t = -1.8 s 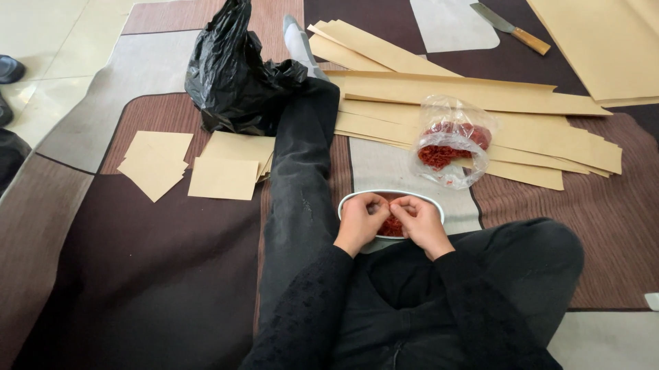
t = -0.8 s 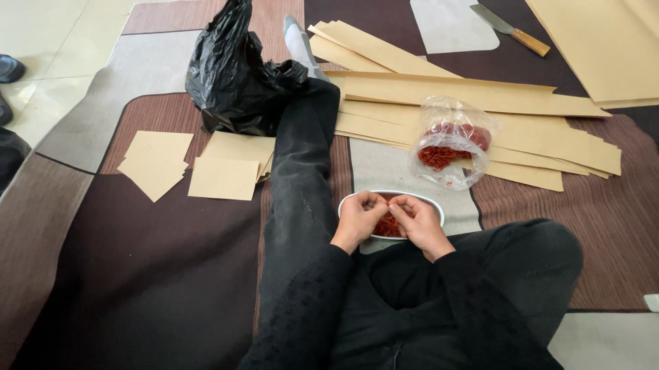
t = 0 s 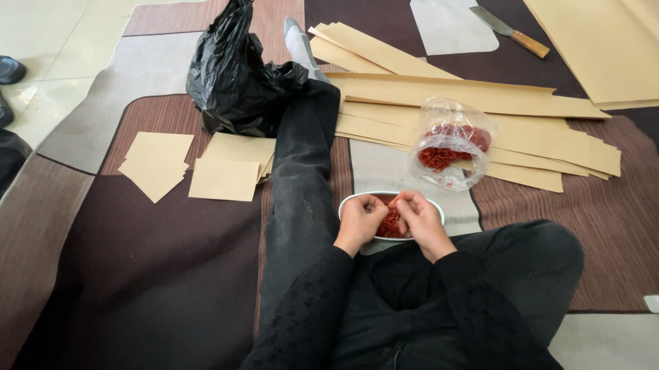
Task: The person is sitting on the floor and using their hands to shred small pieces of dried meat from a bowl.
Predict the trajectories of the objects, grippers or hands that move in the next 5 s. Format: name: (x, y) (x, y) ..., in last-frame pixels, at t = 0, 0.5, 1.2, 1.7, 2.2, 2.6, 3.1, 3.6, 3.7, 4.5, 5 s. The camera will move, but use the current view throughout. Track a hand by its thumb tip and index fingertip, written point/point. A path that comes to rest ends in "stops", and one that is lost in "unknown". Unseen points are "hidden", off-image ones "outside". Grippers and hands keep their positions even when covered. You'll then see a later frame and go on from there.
small piece of red dried meat: (393, 205) (406, 197) (391, 205) (389, 205) (389, 204) (390, 205) (390, 205) (389, 205) (387, 204) (391, 208) (399, 205)
left hand: (383, 211)/(383, 211) (378, 211)/(379, 210) (387, 209)/(388, 205) (385, 209)/(387, 205) (385, 209)/(387, 206) (387, 207)/(389, 205) (386, 208)/(389, 206) (383, 207)/(383, 205) (382, 207)/(383, 205) (381, 205)/(383, 204) (374, 205)/(374, 200)
right hand: (399, 202)/(395, 201) (411, 195)/(407, 195) (393, 206)/(391, 207) (392, 207)/(391, 208) (392, 207)/(389, 210) (394, 206)/(390, 211) (391, 206)/(389, 212) (394, 205)/(390, 210) (394, 204)/(390, 209) (399, 210)/(392, 210) (404, 202)/(397, 206)

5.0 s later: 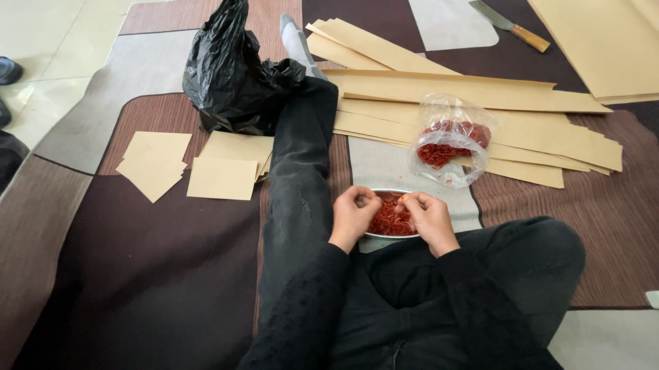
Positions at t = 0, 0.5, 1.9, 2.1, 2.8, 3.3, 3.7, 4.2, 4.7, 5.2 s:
small piece of red dried meat: (399, 202) (392, 203) (387, 196) (392, 198) (405, 204) (407, 213) (401, 212) (398, 198) stops
left hand: (375, 202)/(374, 198) (386, 206)/(385, 201) (385, 206)/(380, 207) (389, 211)/(384, 211) (383, 209)/(383, 209) (399, 220)/(399, 209) (398, 219)/(393, 216) (390, 209)/(387, 210) (391, 208)/(390, 205) (384, 207)/(384, 209)
right hand: (405, 200)/(398, 203) (398, 203)/(389, 208) (395, 199)/(395, 196) (399, 198)/(399, 197) (406, 205)/(409, 208) (412, 201)/(401, 188) (407, 208)/(400, 188) (421, 191)/(409, 180) (405, 202)/(400, 190) (411, 202)/(404, 189)

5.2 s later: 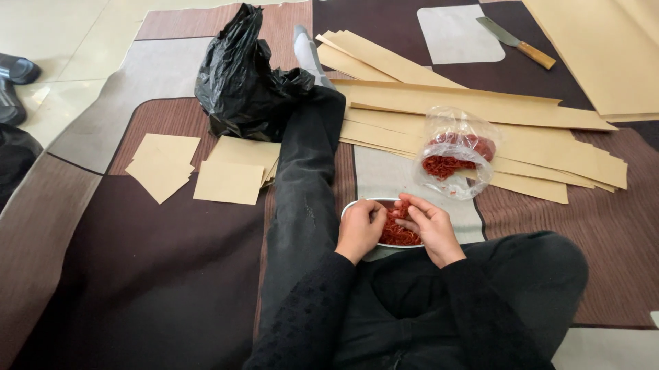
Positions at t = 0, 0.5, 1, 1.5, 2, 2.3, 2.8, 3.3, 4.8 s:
small piece of red dried meat: (401, 208) (392, 212) (395, 212) (393, 212) (392, 214) (392, 215) (399, 219) (396, 217) (390, 217)
left hand: (382, 212)/(382, 215) (384, 211)/(385, 213) (388, 214)/(388, 213) (387, 215)/(389, 212) (387, 216)/(390, 214) (388, 216)/(390, 213) (393, 221)/(390, 222) (390, 218)/(389, 217) (382, 218)/(384, 216)
right hand: (410, 208)/(403, 196) (396, 215)/(394, 214) (399, 213)/(393, 218) (397, 215)/(394, 217) (395, 216)/(391, 219) (398, 216)/(397, 220) (401, 221)/(396, 223) (401, 222)/(395, 219) (425, 194)/(400, 200)

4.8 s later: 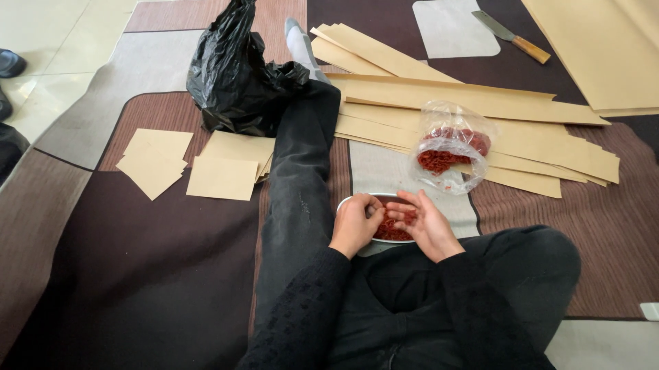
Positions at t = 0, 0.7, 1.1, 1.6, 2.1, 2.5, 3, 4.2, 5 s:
small piece of red dried meat: (385, 212) (393, 210) (392, 211) (391, 208) (391, 205) (393, 205) (390, 205) (393, 204) (388, 197)
right hand: (420, 189)/(396, 195) (405, 203)/(390, 191) (391, 215)/(387, 197) (404, 206)/(401, 197) (395, 206)/(394, 196) (402, 202)/(401, 198) (399, 203)/(395, 196) (400, 206)/(394, 201) (393, 201)/(393, 200)

